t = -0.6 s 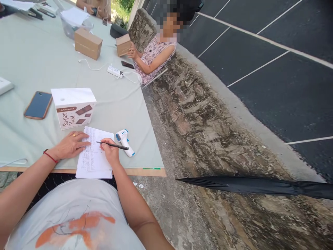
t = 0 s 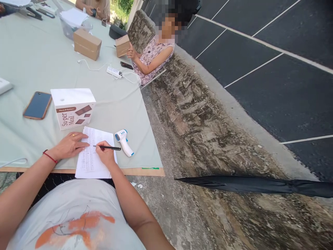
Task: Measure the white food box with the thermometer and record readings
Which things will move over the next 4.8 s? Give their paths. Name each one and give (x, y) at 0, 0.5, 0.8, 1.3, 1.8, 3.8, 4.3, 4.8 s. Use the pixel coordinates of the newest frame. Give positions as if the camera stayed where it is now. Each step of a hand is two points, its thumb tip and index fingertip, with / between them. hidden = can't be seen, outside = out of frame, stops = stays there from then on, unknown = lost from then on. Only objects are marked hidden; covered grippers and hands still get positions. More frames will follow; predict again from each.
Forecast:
white and blue infrared thermometer: (123, 142) (123, 142) (123, 142) (123, 142) (123, 142) (120, 137) (88, 130) (83, 130)
black pen: (108, 147) (108, 147) (108, 147) (109, 148) (109, 148) (100, 143) stops
left hand: (85, 148)/(90, 147) (85, 147)/(89, 147) (84, 147)/(89, 146) (85, 147)/(89, 146) (84, 147)/(89, 146) (69, 124)/(60, 113) (62, 120)/(62, 117) (62, 120)/(62, 115)
right hand: (97, 147)/(97, 147) (97, 147)/(97, 148) (98, 147)/(97, 148) (98, 147)/(98, 148) (99, 147)/(99, 148) (117, 142)/(119, 140) (88, 134)/(89, 142) (81, 137)/(81, 137)

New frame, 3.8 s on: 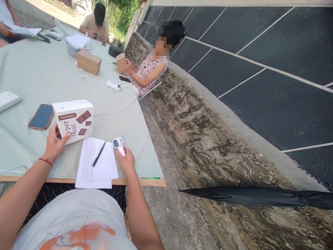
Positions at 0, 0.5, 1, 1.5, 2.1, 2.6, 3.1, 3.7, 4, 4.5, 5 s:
white Super Meal food box: (73, 122) (74, 124) (74, 124) (74, 123) (73, 123) (72, 122) (73, 123) (69, 120) stops
white and blue infrared thermometer: (120, 146) (89, 139) (84, 139) (84, 140) (84, 140) (85, 141) (93, 144) (124, 148) (125, 149) (113, 149) (125, 146)
left hand: (71, 133)/(63, 123) (64, 129)/(65, 127) (65, 129)/(65, 124) (65, 129)/(64, 123) (67, 130)/(64, 123) (67, 130)/(64, 123) (72, 134)/(65, 124) unknown
right hand: (117, 151)/(120, 149) (89, 143)/(90, 151) (82, 145)/(82, 146) (82, 146)/(82, 147) (80, 147)/(79, 147) (82, 144)/(81, 152) (89, 147)/(91, 155) (120, 150)/(119, 156) (121, 151)/(118, 155) (111, 162)/(109, 148) (122, 151)/(124, 145)

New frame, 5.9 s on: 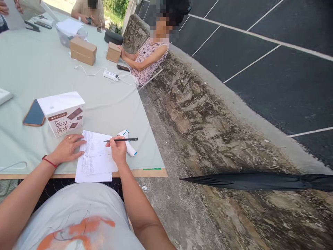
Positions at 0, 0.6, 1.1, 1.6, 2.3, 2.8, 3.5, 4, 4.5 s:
black pen: (122, 140) (111, 152) (107, 152) (106, 153) (106, 153) (108, 154) (108, 156) (103, 148) (100, 145)
left hand: (84, 151)/(87, 143) (85, 152)/(87, 144) (85, 151)/(87, 143) (85, 152)/(87, 144) (85, 152)/(87, 144) (85, 151)/(87, 144) (85, 151)/(87, 144) (64, 134)/(50, 125) (71, 130)/(56, 117)
right hand: (111, 140)/(112, 141) (99, 150)/(98, 151) (97, 150)/(97, 152) (97, 150)/(97, 153) (97, 150)/(97, 153) (98, 150)/(99, 152) (103, 146)/(101, 144) (112, 145)/(106, 136) (123, 144)/(128, 138)

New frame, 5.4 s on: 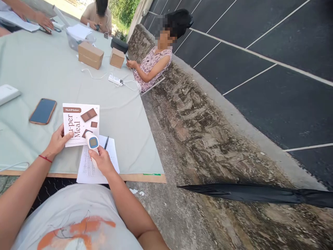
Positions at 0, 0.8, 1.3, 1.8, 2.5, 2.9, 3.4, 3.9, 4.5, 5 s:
white Super Meal food box: (81, 125) (81, 125) (81, 125) (81, 126) (69, 115) stops
white and blue infrared thermometer: (93, 144) (92, 145) (98, 144) (104, 147) (129, 142) (131, 146) stops
black pen: (106, 145) (106, 145) (106, 145) (106, 145) (106, 145) (106, 145) (106, 139) (119, 135) (115, 155) (112, 156)
left hand: (75, 132)/(73, 124) (75, 133)/(74, 124) (75, 133)/(73, 124) (76, 136)/(71, 125) (70, 130)/(56, 116) (68, 131)/(49, 115) (78, 142)/(83, 138) (84, 148)/(88, 145) (87, 153)/(88, 146) (87, 153)/(88, 146)
right hand: (89, 150)/(90, 152) (87, 151)/(89, 153) (92, 150)/(93, 151) (94, 156)/(97, 151) (125, 147)/(131, 143) (111, 146)/(106, 140) (111, 144)/(108, 143) (111, 143)/(108, 145) (100, 154)/(100, 155) (99, 154)/(99, 156)

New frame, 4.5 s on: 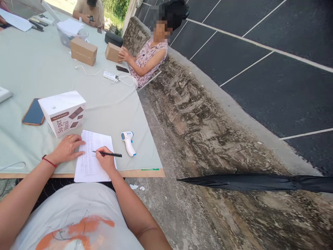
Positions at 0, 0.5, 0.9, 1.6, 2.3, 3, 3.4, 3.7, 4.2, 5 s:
white Super Meal food box: (62, 113) (62, 113) (62, 113) (62, 113) (62, 113) (62, 113) (62, 113) (62, 113) (66, 116) (79, 124)
black pen: (108, 153) (105, 154) (105, 154) (107, 154) (107, 154) (108, 155) (105, 147) (105, 147) (103, 148) (101, 148)
left hand: (84, 152)/(85, 145) (85, 152)/(86, 145) (84, 152)/(85, 145) (84, 151)/(85, 144) (84, 151)/(84, 144) (83, 149)/(84, 144) (72, 139)/(74, 133) (66, 132)/(46, 118) (68, 134)/(55, 123) (74, 137)/(67, 128)
right hand: (97, 152)/(97, 154) (97, 152)/(96, 154) (97, 152)/(97, 154) (98, 152)/(97, 154) (99, 152)/(98, 154) (101, 148)/(98, 147) (106, 144)/(102, 136) (106, 144)/(101, 136) (105, 145)/(99, 138) (114, 146)/(112, 138)

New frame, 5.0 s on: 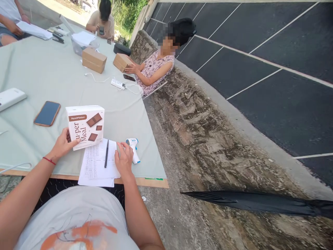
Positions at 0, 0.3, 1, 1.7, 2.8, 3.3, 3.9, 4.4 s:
white and blue infrared thermometer: (133, 149) (132, 148) (109, 146) (90, 152) (94, 149) stops
right hand: (117, 151)/(116, 143) (129, 156)/(134, 150) (101, 158)/(103, 150) (87, 160)/(86, 156) (89, 158)/(89, 158) stops

